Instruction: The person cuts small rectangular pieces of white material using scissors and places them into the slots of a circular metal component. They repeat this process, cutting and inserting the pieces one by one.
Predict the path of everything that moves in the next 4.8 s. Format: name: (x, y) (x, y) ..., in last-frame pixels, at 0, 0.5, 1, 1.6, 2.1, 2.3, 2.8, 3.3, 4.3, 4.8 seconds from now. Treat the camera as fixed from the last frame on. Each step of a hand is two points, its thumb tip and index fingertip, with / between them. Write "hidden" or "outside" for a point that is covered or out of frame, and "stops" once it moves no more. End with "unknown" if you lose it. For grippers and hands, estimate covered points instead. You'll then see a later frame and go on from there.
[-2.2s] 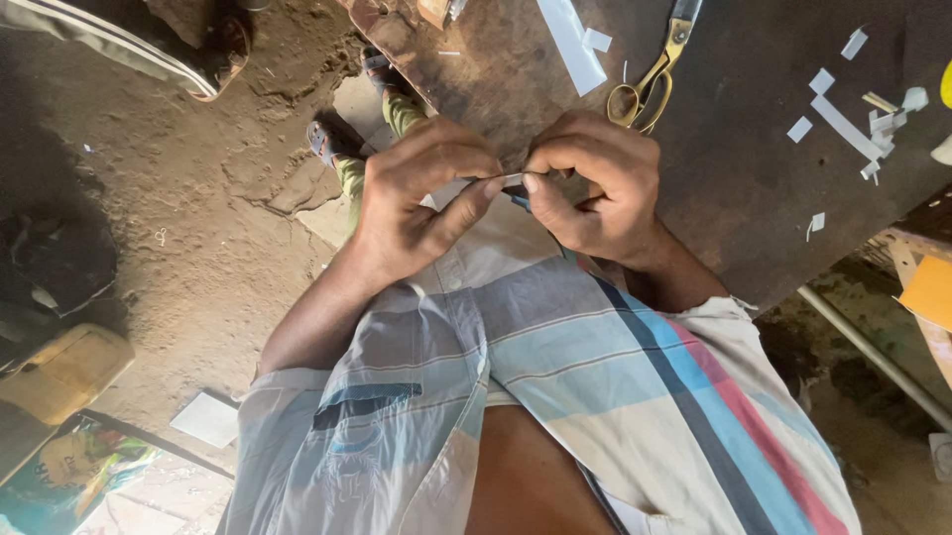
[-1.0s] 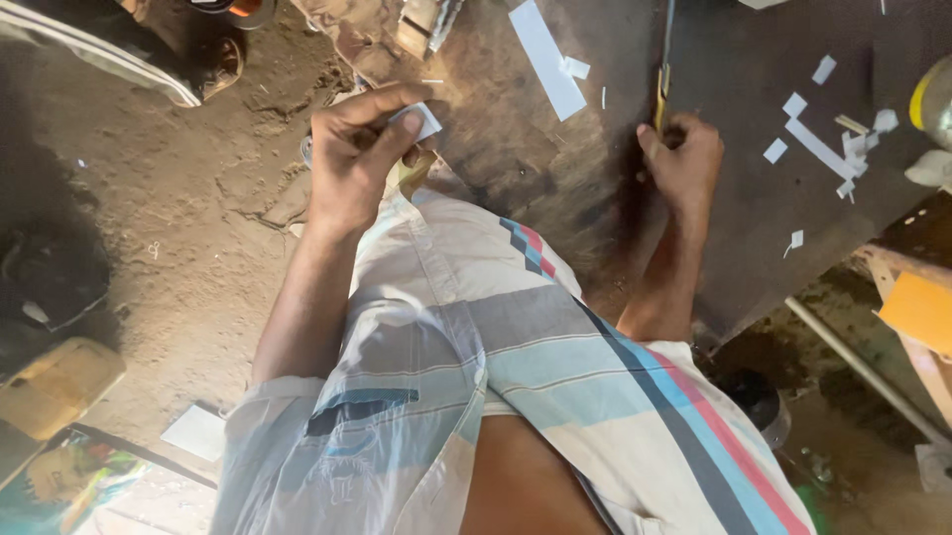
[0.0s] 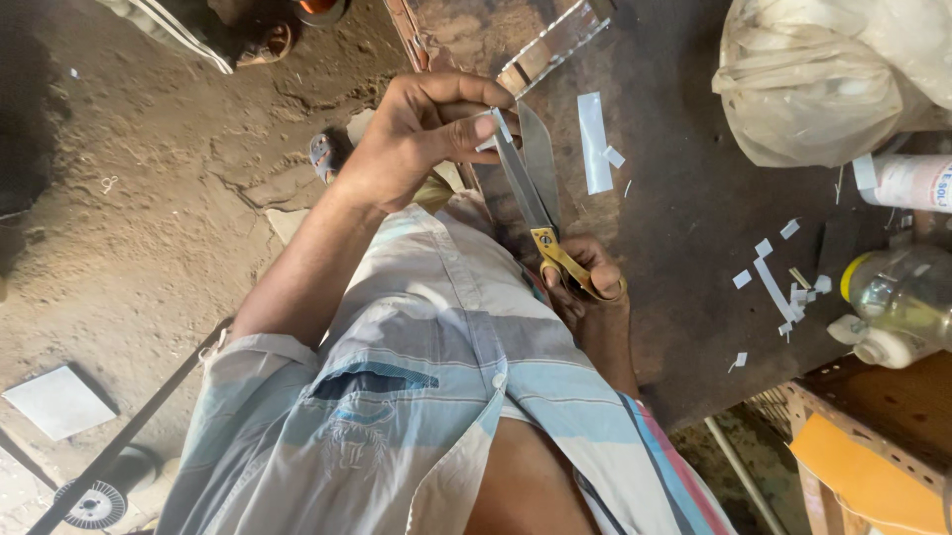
gold-handled scissors: (541, 230) (530, 236) (532, 237) (533, 236) (675, 221) (688, 208) (684, 218) (684, 218) (676, 214) (672, 230)
small white square piece: (492, 131) (484, 141) (486, 141) (483, 141) (497, 165) (489, 174) (471, 173) (479, 166) (553, 158) (551, 112)
long white strip: (593, 143) (593, 143) (593, 143) (593, 143) (593, 143) (593, 143) (545, 146) (528, 187) (607, 164) (620, 120)
left hand: (489, 125)/(505, 102) (503, 153)/(501, 141) (511, 155)/(503, 148) (515, 156)/(505, 150) (500, 148)/(496, 139) (496, 168)/(494, 159) (473, 169)/(474, 156) (480, 164)/(479, 146) (544, 161)/(548, 137) (546, 113)/(548, 89)
right hand: (608, 274)/(550, 282) (588, 283)/(544, 285) (561, 289)/(548, 286) (543, 297)/(546, 284) (637, 257)/(655, 255) (621, 223)/(640, 204) (484, 223)/(530, 171) (536, 191)/(535, 180) (635, 252)/(670, 224) (656, 263)/(647, 278)

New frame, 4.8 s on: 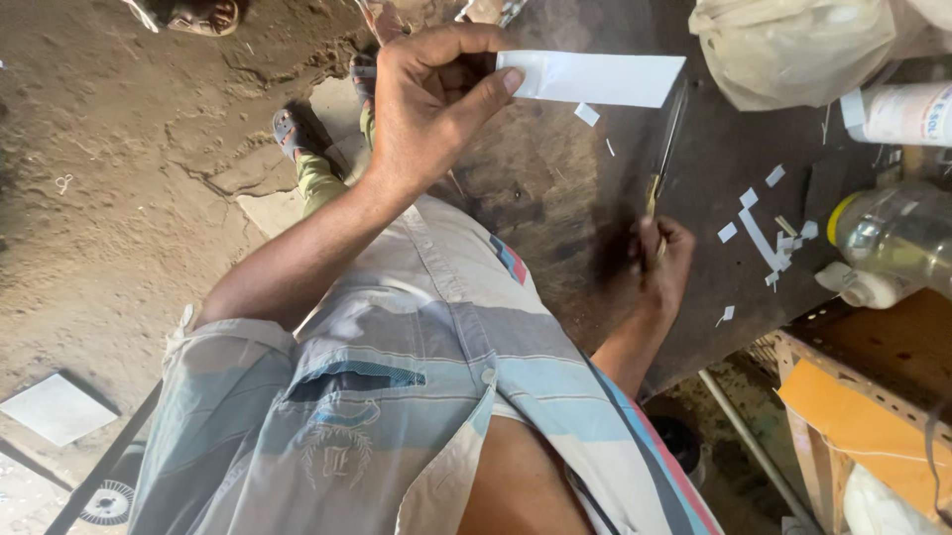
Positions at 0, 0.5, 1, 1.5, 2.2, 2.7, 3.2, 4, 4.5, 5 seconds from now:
gold-handled scissors: (656, 186) (543, 193) (534, 181) (537, 185) (567, 179) (661, 90) (619, 102) (550, 169) (549, 167) (550, 161)
small white square piece: (519, 74) (531, 50) (537, 61) (546, 73) (562, 87) (548, 125) (544, 156) (587, 49) (582, 52) (579, 59)
long white strip: (595, 79) (608, 46) (623, 61) (619, 73) (653, 81) (674, 86) stops
left hand: (513, 76)/(514, 48) (525, 54)/(526, 28) (527, 67)/(530, 39) (536, 76)/(534, 59) (555, 91)/(556, 69) (539, 135)/(538, 120) (530, 156)/(539, 126) (560, 68)/(561, 25) (557, 73)/(557, 34) (559, 75)/(560, 46)
right hand: (641, 221)/(633, 237) (555, 269)/(526, 242) (540, 253)/(517, 229) (540, 254)/(521, 231) (535, 219)/(540, 217) (567, 135)/(591, 121) (570, 161)/(578, 136) (556, 259)/(529, 188) (527, 243)/(522, 212) (520, 217)/(530, 215)

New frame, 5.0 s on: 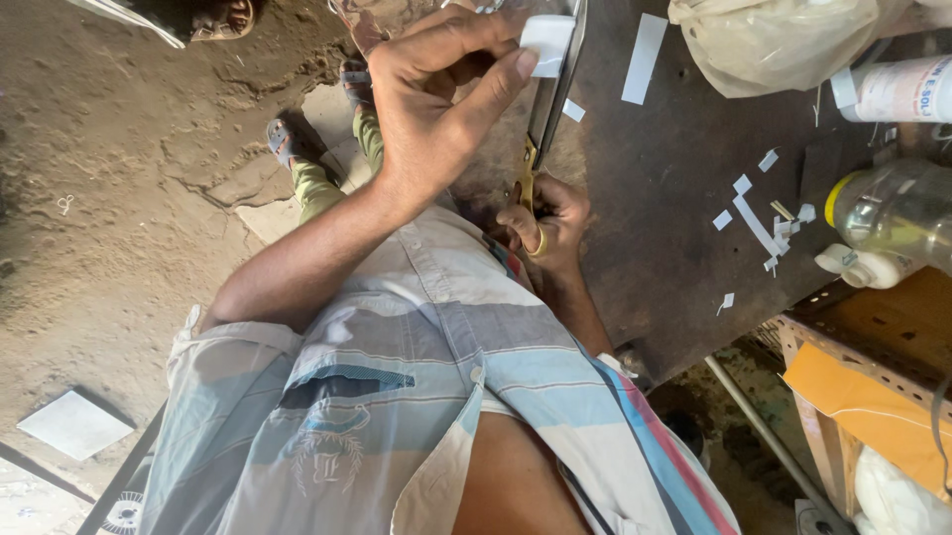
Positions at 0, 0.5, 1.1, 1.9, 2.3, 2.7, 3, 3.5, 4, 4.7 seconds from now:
gold-handled scissors: (531, 152) (614, 148) (608, 133) stops
small white square piece: (544, 45) (512, 153) (473, 164) (464, 158) hidden hidden hidden hidden hidden hidden
small white square piece: hidden hidden (509, 167) (505, 170) (506, 192) (515, 212) (511, 211) hidden hidden (498, 115)
left hand: (526, 62)/(524, 33) (502, 156)/(512, 132) (486, 149)/(490, 151) (499, 168)/(504, 156) (495, 201)/(505, 178) (502, 230)/(511, 202) (504, 224)/(510, 199) (507, 197)/(503, 173) (486, 153)/(485, 137) (473, 140)/(458, 122)
right hand: (504, 209)/(516, 207) (578, 188)/(598, 168) (526, 176)/(519, 167) (517, 158)/(514, 154) (521, 187)/(521, 177) (523, 205)/(527, 202) (522, 198)/(526, 198) (520, 177)/(523, 173) (512, 125)/(513, 117) (528, 100)/(531, 92)

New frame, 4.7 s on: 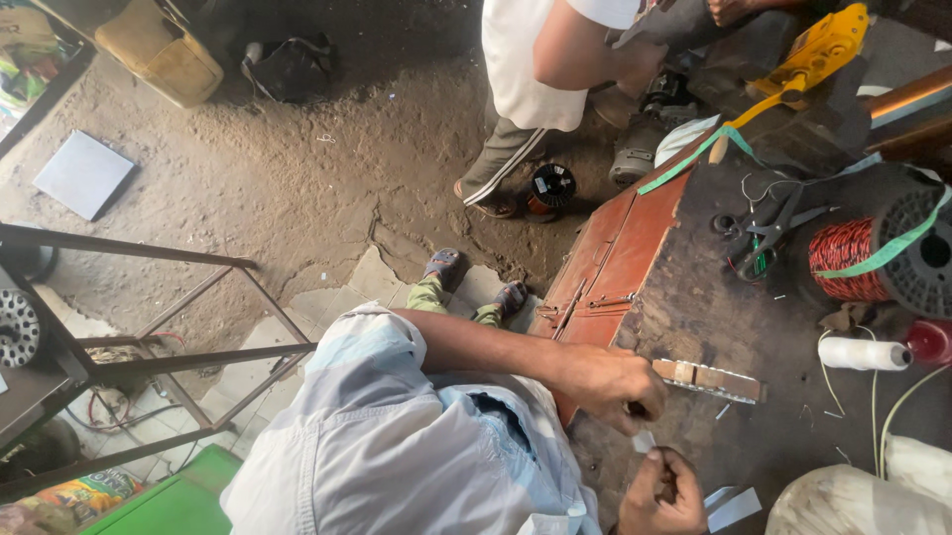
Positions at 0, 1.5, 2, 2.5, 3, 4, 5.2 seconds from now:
small white square piece: (643, 441) (660, 434) (624, 390) (594, 387) (601, 399) hidden (613, 529)
dark slotted metal ring: hidden hidden hidden (413, 191) (416, 241) (587, 338) (625, 453)
dark slotted metal ring: hidden hidden hidden (428, 197) (431, 251) (571, 383) (615, 465)
left hand: (635, 438)/(636, 420) (632, 442)/(655, 431) (543, 310)/(556, 306) (420, 226)/(393, 187) (421, 267)/(406, 254) (548, 380)/(543, 343) (602, 460)/(613, 447)
right hand: (655, 455)/(658, 453) (645, 441)/(652, 444) (621, 404)/(628, 405) (592, 399)/(602, 399) (596, 411)/(607, 411) (583, 414)/(600, 390) (605, 529)/(614, 527)

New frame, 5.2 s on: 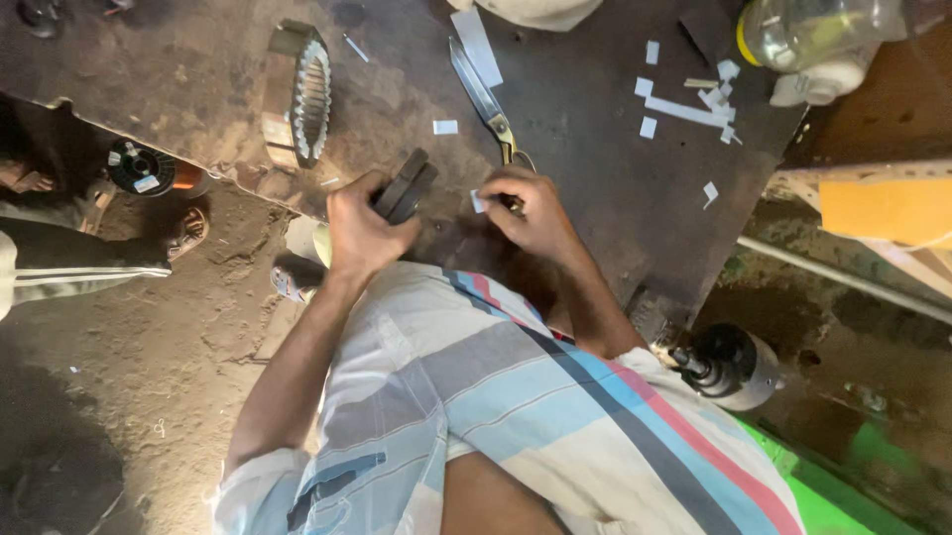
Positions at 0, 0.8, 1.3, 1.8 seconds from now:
small white square piece: (480, 201) (518, 192) (529, 228) hidden
dark slotted metal ring: (400, 181) (404, 130) hidden hidden
dark slotted metal ring: (415, 193) (423, 143) (443, 176) (458, 201)
left hand: (409, 212)/(395, 194) (441, 171)/(411, 145) unknown
right hand: (484, 206)/(481, 195) (519, 207)/(525, 195) (509, 282)/(528, 268) (507, 414)/(518, 406)

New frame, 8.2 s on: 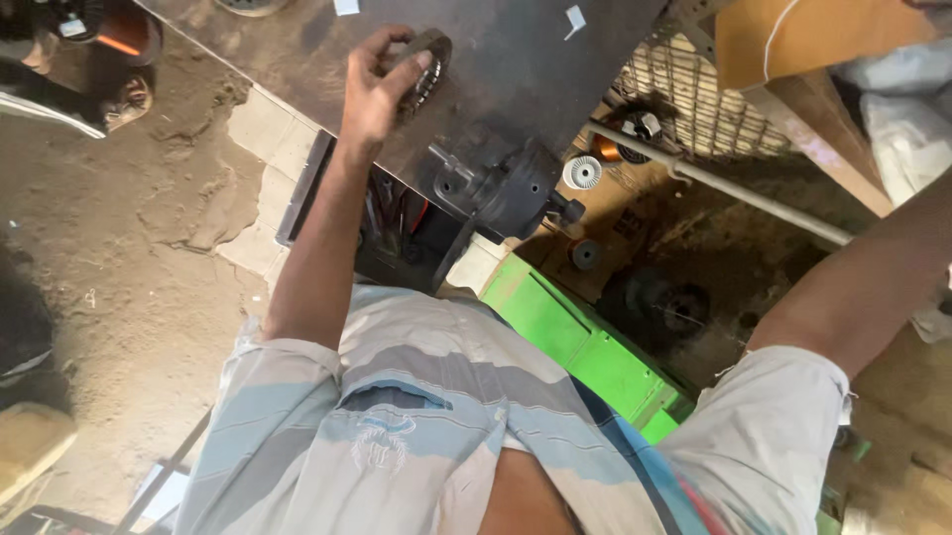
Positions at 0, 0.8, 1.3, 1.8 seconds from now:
left hand: (423, 61)/(416, 33) (418, 47)/(410, 28) (423, 55)/(412, 26) (405, 114)/(386, 41)
right hand: outside/(941, 77) outside outside (423, 160)/(407, 167)

